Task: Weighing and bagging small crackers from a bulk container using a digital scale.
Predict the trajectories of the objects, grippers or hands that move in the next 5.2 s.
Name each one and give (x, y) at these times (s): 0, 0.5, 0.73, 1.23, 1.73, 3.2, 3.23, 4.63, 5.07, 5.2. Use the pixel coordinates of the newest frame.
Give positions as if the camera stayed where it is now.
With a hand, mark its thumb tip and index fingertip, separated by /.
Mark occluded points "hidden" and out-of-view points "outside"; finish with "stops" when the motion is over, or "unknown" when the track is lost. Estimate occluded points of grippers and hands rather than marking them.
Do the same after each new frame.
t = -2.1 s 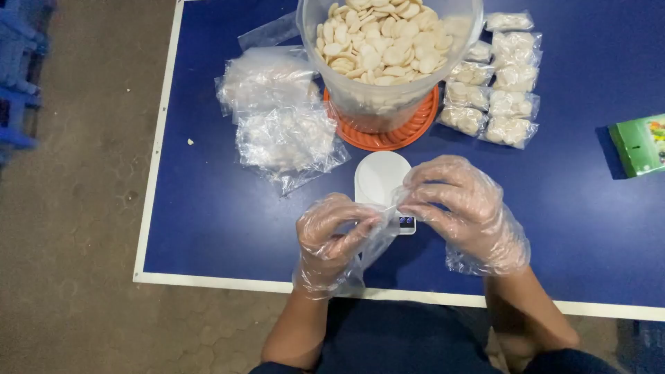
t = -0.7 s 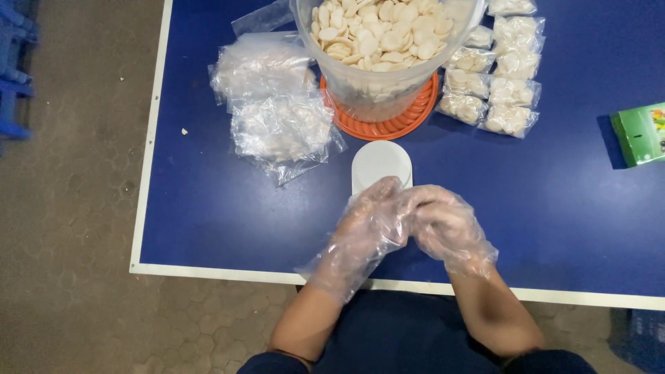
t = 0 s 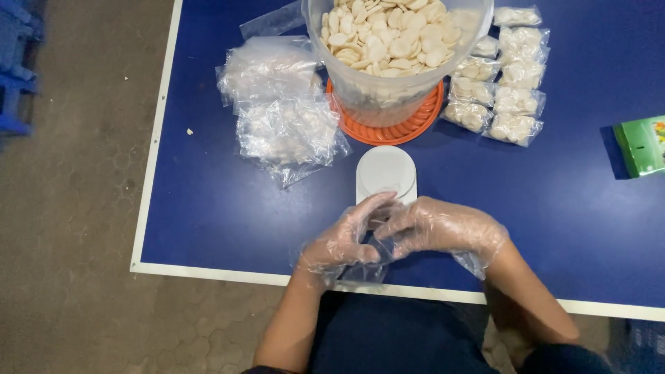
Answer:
small clear plastic bag: (372, 249) (373, 233) (367, 227) (340, 175) (329, 164) (333, 162) (333, 161) (338, 161) stops
left hand: (379, 261)/(396, 192) (384, 265)/(406, 206) (382, 261)/(397, 205) (363, 197)/(349, 153) (349, 165)/(330, 145) (351, 164)/(334, 147) (351, 165)/(335, 148) (341, 166)/(332, 145) stops
right hand: (391, 256)/(369, 239) (384, 235)/(378, 249) (370, 238)/(363, 240) (389, 75)/(372, 80) (390, 60)/(373, 16) unknown

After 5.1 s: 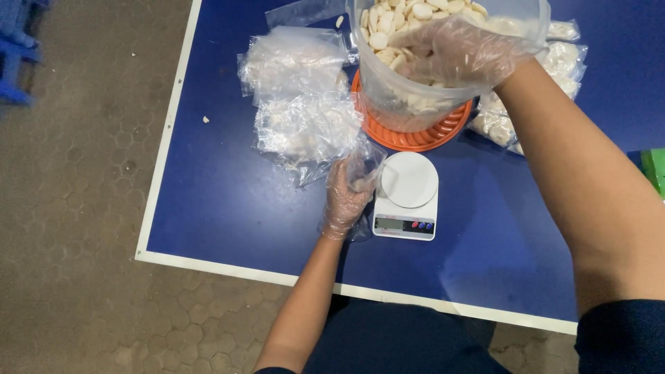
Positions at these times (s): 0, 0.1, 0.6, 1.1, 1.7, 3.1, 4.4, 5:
handful of pale crackers: hidden (418, 55) (428, 13) (365, 169) (364, 171) (363, 182) (360, 177) (360, 175)
right hand: (408, 65)/(397, 42) (410, 57)/(409, 65) (422, 11)/(448, 11) (369, 149)/(366, 126) (358, 155)/(343, 123) (435, 22)/(424, 8) (462, 57)/(459, 44) (424, 80)/(408, 54)

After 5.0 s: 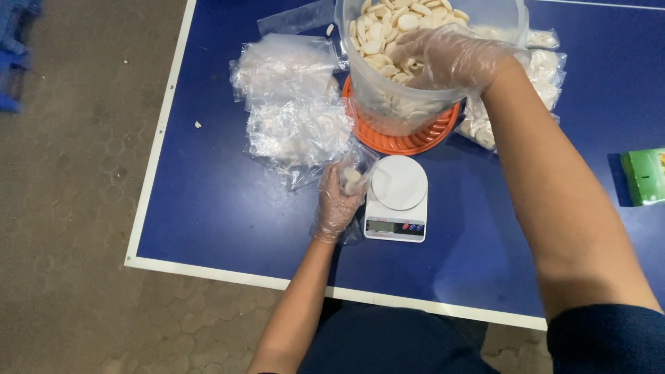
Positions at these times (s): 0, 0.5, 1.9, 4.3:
right hand: (411, 85)/(395, 60) (420, 72)/(401, 61) (427, 5)/outside (444, 49)/(441, 54)

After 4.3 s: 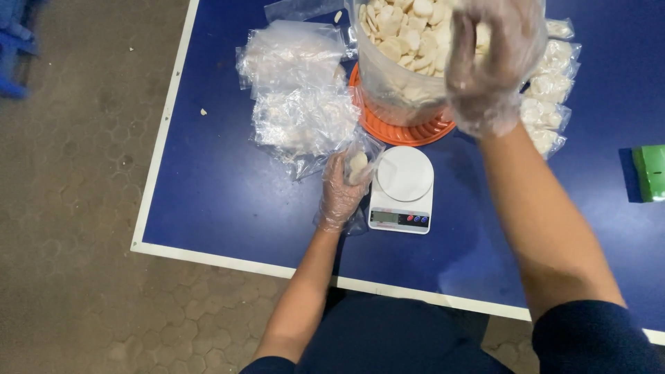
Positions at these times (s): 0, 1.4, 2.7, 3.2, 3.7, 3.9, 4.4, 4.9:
right hand: (460, 30)/(456, 37) (432, 43)/(425, 38) (430, 25)/(450, 21) (386, 135)/(389, 132) (399, 33)/outside (410, 54)/(366, 27) (420, 9)/outside outside

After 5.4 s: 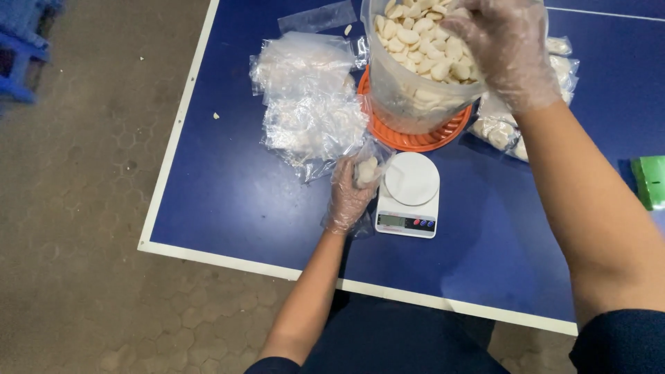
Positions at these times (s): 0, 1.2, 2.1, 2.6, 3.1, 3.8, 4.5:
right hand: (440, 16)/(452, 16) (412, 44)/(408, 33) (401, 33)/(413, 31) unknown

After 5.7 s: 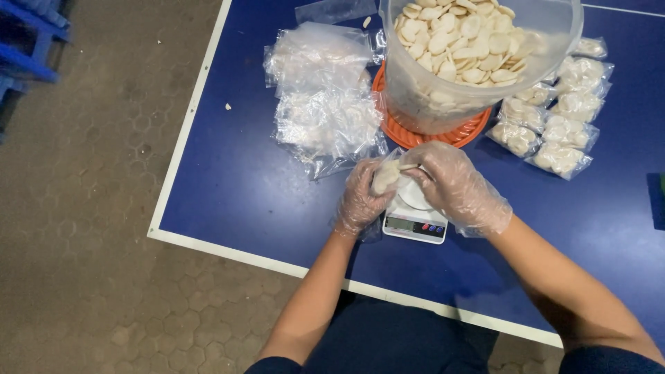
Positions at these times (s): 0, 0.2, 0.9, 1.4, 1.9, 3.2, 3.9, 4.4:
left hand: (399, 190)/(383, 165) (399, 189)/(384, 164) (392, 178)/(376, 156) stops
right hand: (402, 169)/(405, 162) (398, 172)/(401, 160) (443, 65)/(424, 37) (455, 53)/(451, 39) (506, 50)/(485, 46) (457, 84)/(457, 72) (455, 46)/(467, 43) (449, 109)/(431, 109)

